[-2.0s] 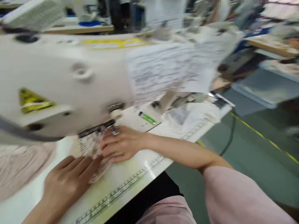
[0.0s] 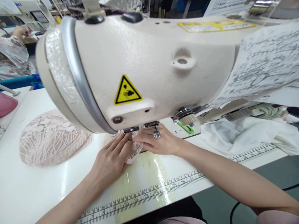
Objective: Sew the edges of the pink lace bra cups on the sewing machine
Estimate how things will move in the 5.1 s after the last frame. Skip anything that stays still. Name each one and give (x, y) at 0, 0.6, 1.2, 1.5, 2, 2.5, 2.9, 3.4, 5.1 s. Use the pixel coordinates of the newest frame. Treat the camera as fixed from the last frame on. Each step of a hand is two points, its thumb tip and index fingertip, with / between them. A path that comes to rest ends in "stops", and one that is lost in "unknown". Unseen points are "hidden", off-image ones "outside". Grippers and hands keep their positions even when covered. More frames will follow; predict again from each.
pink lace bra cup: (125, 145) (117, 146) (118, 144) (118, 143) (119, 142) (120, 141) (120, 140) (116, 139) (117, 138)
left hand: (129, 152)/(132, 140) (120, 153)/(124, 149) (123, 150)/(125, 143) (126, 150)/(126, 138) (127, 151)/(130, 135) (126, 149)/(130, 134) (123, 149)/(130, 143) (121, 148)/(127, 140) (127, 148)/(132, 137)
right hand: (141, 137)/(136, 139) (134, 147)/(130, 152) unknown

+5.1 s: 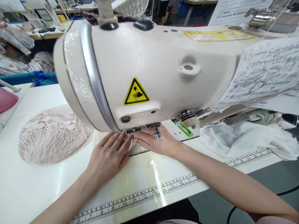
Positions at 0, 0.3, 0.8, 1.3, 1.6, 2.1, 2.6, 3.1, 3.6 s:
left hand: (128, 148)/(133, 138) (128, 148)/(133, 140) (126, 149)/(134, 138) (127, 150)/(135, 139) (128, 150)/(134, 139) (121, 149)/(135, 138) (119, 147)/(131, 136) stops

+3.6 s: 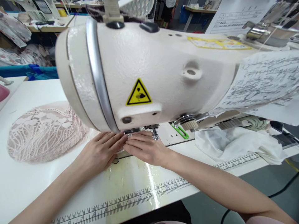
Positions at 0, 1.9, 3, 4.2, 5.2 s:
pink lace bra cup: (114, 138) (113, 135) (111, 134) (110, 134) (109, 132)
right hand: (131, 144)/(126, 148) (132, 141)/(129, 137) (131, 143)/(126, 132) (134, 141)/(127, 132) (133, 138)/(129, 130)

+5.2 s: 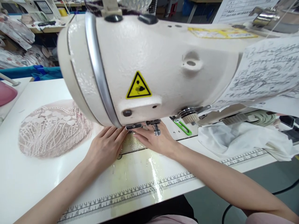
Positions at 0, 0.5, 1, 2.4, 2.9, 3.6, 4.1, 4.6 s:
pink lace bra cup: (111, 129) (110, 128) (96, 96) (112, 123) hidden hidden hidden hidden
pink lace bra cup: (55, 129) (55, 129) (55, 129) (122, 160) (124, 169) (120, 158) stops
left hand: (122, 140)/(129, 128) (122, 138)/(123, 129) (100, 114)/(107, 104) (131, 190)/(136, 190) (133, 156)/(133, 145) (128, 142)/(132, 129) stops

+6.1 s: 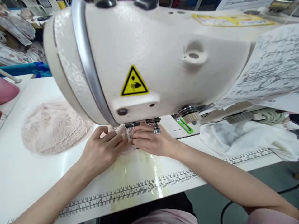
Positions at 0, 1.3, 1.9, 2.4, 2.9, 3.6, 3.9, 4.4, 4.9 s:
pink lace bra cup: (119, 142) (119, 140) (121, 140) (122, 139) (122, 137) (119, 137) (119, 137) (120, 136) (122, 136)
left hand: (120, 138)/(124, 141) (115, 141)/(129, 129) (123, 142)/(130, 128) (123, 141)/(130, 128) (122, 141)/(133, 130) (118, 141)/(131, 130) (119, 140)/(128, 130) (124, 143)/(127, 130) (126, 142)/(128, 129)
right hand: (139, 136)/(134, 142) (133, 139)/(130, 143) (140, 132)/(135, 137) unknown

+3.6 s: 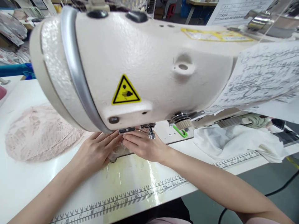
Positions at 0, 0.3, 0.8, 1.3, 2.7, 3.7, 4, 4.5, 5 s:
pink lace bra cup: (114, 142) (113, 142) (115, 141) (117, 141) (113, 141) (112, 140) (107, 140) (105, 140) (108, 142)
left hand: (112, 147)/(125, 135) (114, 146)/(123, 135) (119, 148)/(122, 135) (120, 147)/(123, 133) (116, 144)/(124, 137) (115, 146)/(124, 139) (115, 150)/(112, 154) (113, 150)/(108, 158) (115, 153)/(122, 136)
right hand: (129, 140)/(125, 144) (130, 140)/(126, 144) (133, 138)/(131, 140) (136, 135)/(131, 134) (140, 131)/(131, 132) (134, 135)/(129, 139) (125, 148)/(123, 151) (119, 158)/(120, 154) (121, 157)/(123, 158)

